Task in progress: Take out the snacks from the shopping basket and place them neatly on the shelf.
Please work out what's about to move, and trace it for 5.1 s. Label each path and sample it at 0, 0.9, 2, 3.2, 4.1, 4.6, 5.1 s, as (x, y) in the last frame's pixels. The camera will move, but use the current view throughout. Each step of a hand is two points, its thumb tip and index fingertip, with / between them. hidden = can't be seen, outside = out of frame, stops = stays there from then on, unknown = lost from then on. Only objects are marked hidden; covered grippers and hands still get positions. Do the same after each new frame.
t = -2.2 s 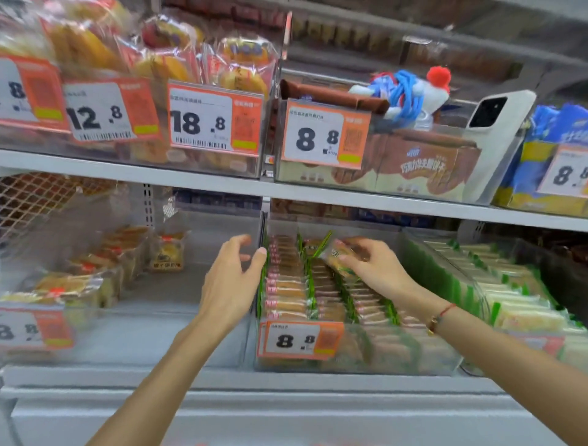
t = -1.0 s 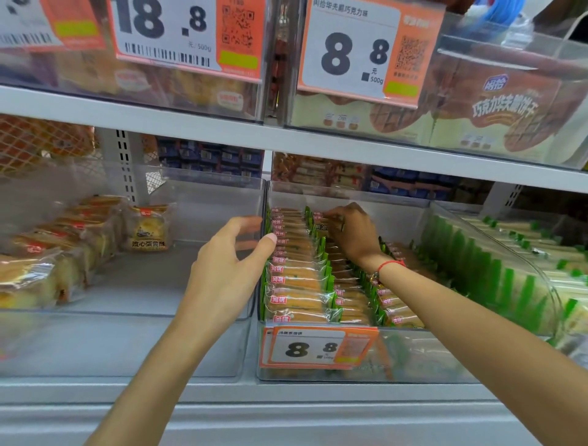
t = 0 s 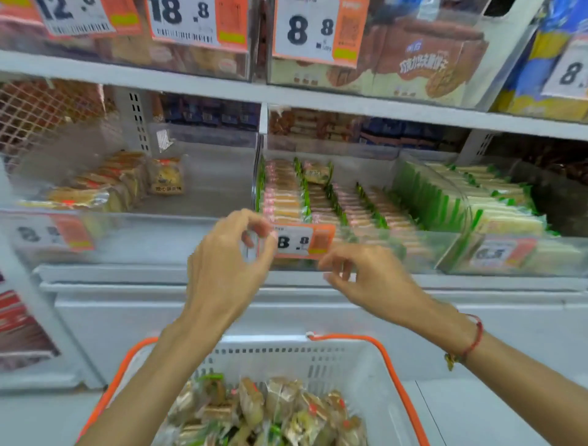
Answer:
green-edged cracker packet: hidden outside (274, 361) (329, 174) (316, 176) stops
left hand: (275, 233)/(272, 231) outside (272, 367)/(273, 352) (255, 167)/(256, 156) (253, 166)/(259, 158) (253, 167)/(256, 160) (274, 215)/(274, 211)
right hand: (324, 272)/(317, 268) outside (274, 346)/(269, 351) (323, 175)/(328, 164) (323, 176)/(316, 167) (324, 183)/(320, 163) (337, 239)/(329, 238)

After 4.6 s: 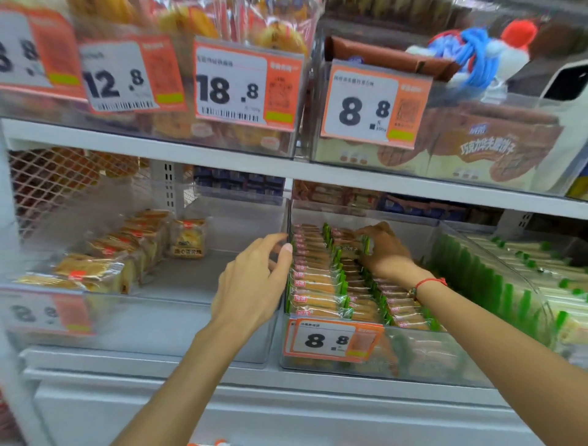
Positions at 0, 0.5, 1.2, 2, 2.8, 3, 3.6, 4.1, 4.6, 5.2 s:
green-edged cracker packet: hidden hidden hidden outside (370, 373) (402, 289) (350, 246) (350, 249) (347, 246) (352, 249)
left hand: (287, 243)/(289, 233) (314, 317)/(315, 312) outside outside (288, 351)/(294, 345) (291, 257)/(281, 235) (304, 251)/(297, 241) (305, 255)/(303, 240) (299, 253)/(294, 238) (308, 327)/(307, 298)
right hand: (358, 255)/(354, 232) (389, 344)/(380, 344) outside outside (360, 377)/(361, 351) (394, 294)/(396, 276) (343, 251)/(340, 241) (349, 255)/(340, 239) (353, 256)/(339, 231) (368, 384)/(357, 363)

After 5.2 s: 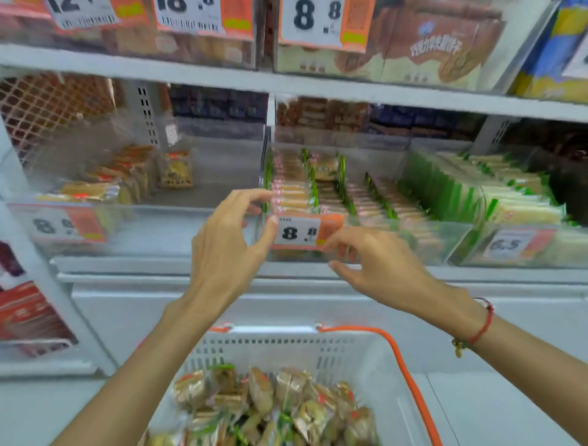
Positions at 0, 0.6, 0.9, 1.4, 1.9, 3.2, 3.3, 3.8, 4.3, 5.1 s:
green-edged cracker packet: hidden outside outside (290, 422) (307, 277) (325, 172) (325, 172) (327, 174) stops
left hand: (275, 214)/(274, 194) outside outside (275, 417)/(277, 408) (278, 268)/(280, 255) (271, 177)/(269, 150) (271, 177)/(269, 151) (271, 176)/(267, 151) (267, 171)/(266, 150) (266, 172)/(265, 149)
right hand: (328, 260)/(320, 248) outside outside (293, 429)/(286, 408) (312, 283)/(305, 262) (325, 181)/(313, 167) (326, 182)/(313, 167) (333, 177)/(321, 163) (330, 184)/(319, 162) (329, 180)/(315, 167)

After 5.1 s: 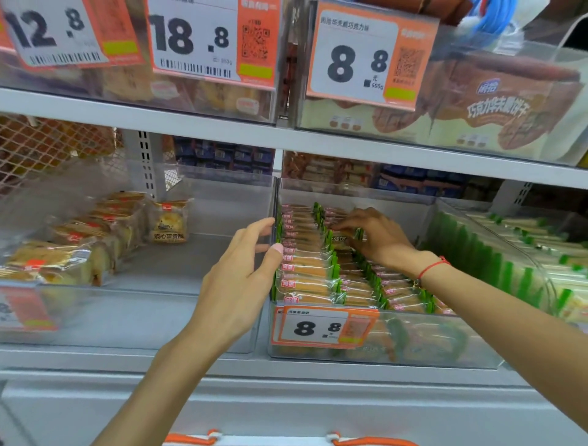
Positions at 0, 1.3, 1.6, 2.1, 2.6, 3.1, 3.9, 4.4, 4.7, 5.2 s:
green-edged cracker packet: hidden hidden hidden outside outside (330, 409) (348, 238) stops
left hand: (278, 241)/(278, 210) outside outside outside outside (275, 401)/(278, 388) (326, 300)/(283, 218) (322, 306)/(282, 221) (320, 310)/(280, 217) (324, 307)/(280, 217)
right hand: (347, 240)/(331, 223) outside outside outside outside (326, 414)/(320, 380) (351, 245)/(345, 231) (345, 239)/(338, 229) (345, 236)/(337, 227) (351, 244)/(337, 232)

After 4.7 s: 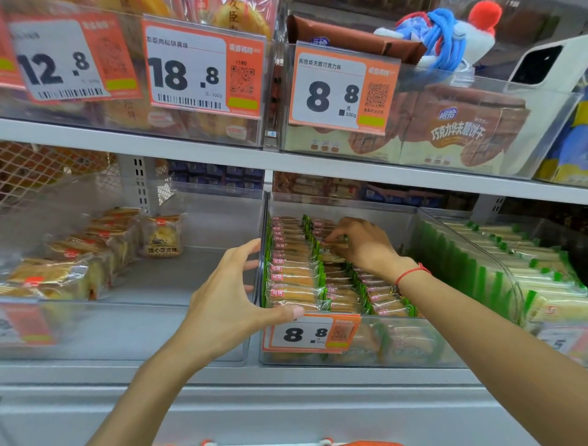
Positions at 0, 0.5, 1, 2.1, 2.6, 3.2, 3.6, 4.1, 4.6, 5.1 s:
green-edged cracker packet: hidden hidden hidden hidden outside outside (343, 425) (374, 247) (337, 260) (337, 259)
left hand: (305, 316)/(268, 231) (309, 313)/(268, 231) (281, 297)/(270, 257) outside outside outside outside/(328, 440) (270, 259)/(256, 235) (301, 314)/(265, 229) (299, 313)/(272, 231)
right hand: (332, 247)/(323, 238) (337, 253)/(324, 242) (366, 292)/(356, 276) outside outside outside outside/(334, 398) (376, 250)/(367, 226) (341, 264)/(336, 249) (340, 251)/(335, 244)

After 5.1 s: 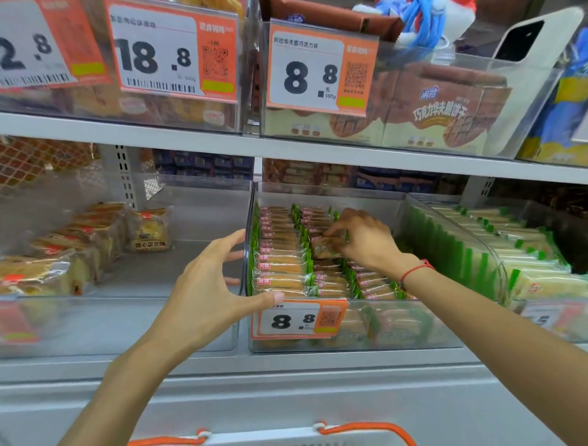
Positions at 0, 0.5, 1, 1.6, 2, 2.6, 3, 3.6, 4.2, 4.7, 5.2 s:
green-edged cracker packet: hidden hidden hidden hidden outside outside (305, 404) (329, 253) (327, 251) (327, 254) (331, 262)
left hand: (285, 300)/(257, 220) (288, 297)/(257, 221) (276, 340)/(273, 291) outside outside outside (291, 392)/(288, 372) (302, 294)/(260, 214) (298, 295)/(248, 217) (298, 290)/(248, 217) (270, 335)/(278, 300)
right hand: (329, 239)/(324, 232) (332, 254)/(318, 231) (349, 321)/(337, 301) outside outside outside (317, 407)/(306, 373) (329, 252)/(327, 236) (334, 245)/(319, 234) (339, 254)/(314, 236) (343, 346)/(327, 312)

